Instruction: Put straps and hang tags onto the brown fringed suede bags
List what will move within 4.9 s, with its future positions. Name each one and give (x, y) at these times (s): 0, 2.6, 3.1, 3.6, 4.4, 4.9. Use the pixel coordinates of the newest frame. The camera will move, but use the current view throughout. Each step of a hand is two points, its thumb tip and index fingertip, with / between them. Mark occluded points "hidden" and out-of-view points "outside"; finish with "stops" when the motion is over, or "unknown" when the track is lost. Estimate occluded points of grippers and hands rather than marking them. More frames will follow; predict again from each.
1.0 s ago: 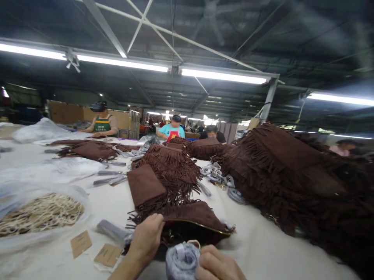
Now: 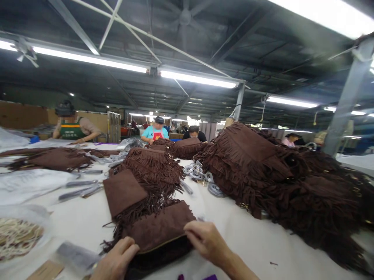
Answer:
brown fringed suede bag: (158, 232) hidden (55, 159) stops
brown fringed suede bag: (125, 193) (125, 193) (137, 192) (164, 220) (176, 223) (178, 223)

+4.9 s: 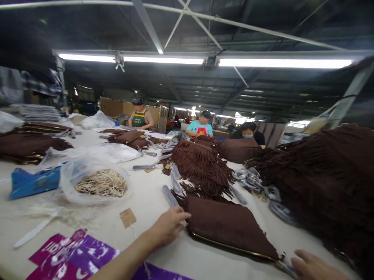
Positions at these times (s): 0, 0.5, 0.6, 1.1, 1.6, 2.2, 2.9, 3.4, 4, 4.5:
brown fringed suede bag: (227, 226) (228, 227) (228, 227) (228, 227) (228, 227) (228, 227) (226, 228) (218, 219) (221, 226) (219, 227)
brown paper hang tag: (127, 217) (127, 218) (127, 218) (127, 219) (166, 255) (202, 236) (202, 247) (200, 246) (198, 244) (195, 239)
left hand: (179, 226)/(188, 220) (125, 230)/(141, 223) (127, 241)/(147, 228) (141, 256)/(151, 251) (188, 220)/(188, 223) (191, 209)/(190, 209) (176, 220)/(180, 221) (175, 228)/(186, 227) (167, 219)/(177, 218) (166, 215)/(178, 210)

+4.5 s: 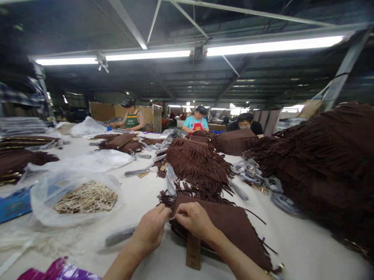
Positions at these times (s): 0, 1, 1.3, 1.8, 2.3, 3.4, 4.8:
brown paper hang tag: (193, 251) (193, 250) (193, 249) (191, 245) (176, 238) (178, 240) hidden
left hand: (159, 227)/(172, 220) (162, 211)/(171, 206) (165, 212)/(168, 217) (170, 215)/(170, 220) (157, 207)/(157, 210) (167, 209)/(161, 216) (165, 210)/(163, 213)
right hand: (181, 216)/(176, 221) (169, 210)/(175, 218) (170, 206)/(175, 213) (170, 206)/(175, 214) (167, 213)/(165, 216) (169, 213)/(169, 220) (174, 214)/(171, 209)

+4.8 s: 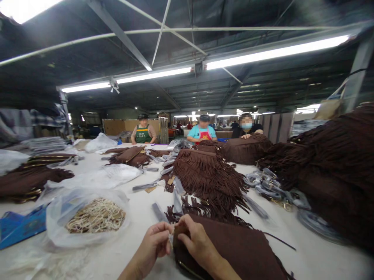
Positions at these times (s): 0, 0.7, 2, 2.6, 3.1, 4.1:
brown fringed suede bag: (233, 249) (228, 247) (225, 250) (204, 223) stops
brown paper hang tag: hidden (166, 241) hidden (145, 273) stops
left hand: (173, 232)/(171, 235) (158, 235)/(162, 237) (164, 241)/(174, 215) outside/(118, 252) outside/(74, 257) outside/(76, 258)
right hand: (183, 236)/(180, 230) (177, 256)/(167, 230) (175, 236)/(172, 239) (164, 257)/(161, 255) (134, 264)/(131, 273) (97, 258)/(96, 261)

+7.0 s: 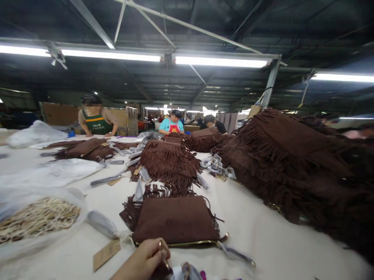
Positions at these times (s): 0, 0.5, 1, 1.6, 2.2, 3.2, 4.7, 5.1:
brown fringed suede bag: (175, 219) (178, 218) (175, 219) (175, 218) (177, 219) (179, 218) (182, 215) (182, 214)
coiled plastic-wrapped strap: (186, 273) (193, 277) hidden hidden hidden hidden (164, 266) (164, 267)
left hand: (168, 249)/(166, 259) (157, 222)/(161, 228) (157, 205)/(157, 212) (153, 210)/(158, 205) (149, 228)/(159, 221) (152, 222)/(156, 225) (150, 223)/(143, 232) (156, 222)/(147, 230)

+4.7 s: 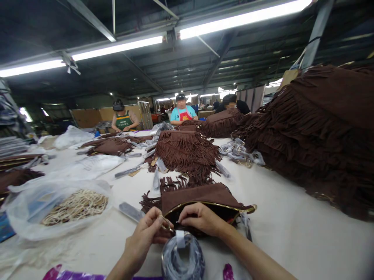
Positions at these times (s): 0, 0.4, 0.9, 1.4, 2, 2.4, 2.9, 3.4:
coiled plastic-wrapped strap: (183, 257) (184, 258) (186, 253) (185, 248) (191, 247) stops
left hand: (166, 214)/(161, 222) (173, 213)/(165, 219) (177, 210)/(170, 215) (174, 218)/(173, 216) (187, 216)/(184, 224) (184, 214)/(181, 224) (183, 217)/(176, 230) (183, 218)/(176, 231)
right hand: (183, 224)/(179, 228) (180, 223)/(178, 230) (181, 229)/(178, 223) (177, 227)/(174, 228) (177, 212)/(183, 217) (183, 214)/(185, 211) (181, 213)/(184, 218) (180, 216)/(183, 219)

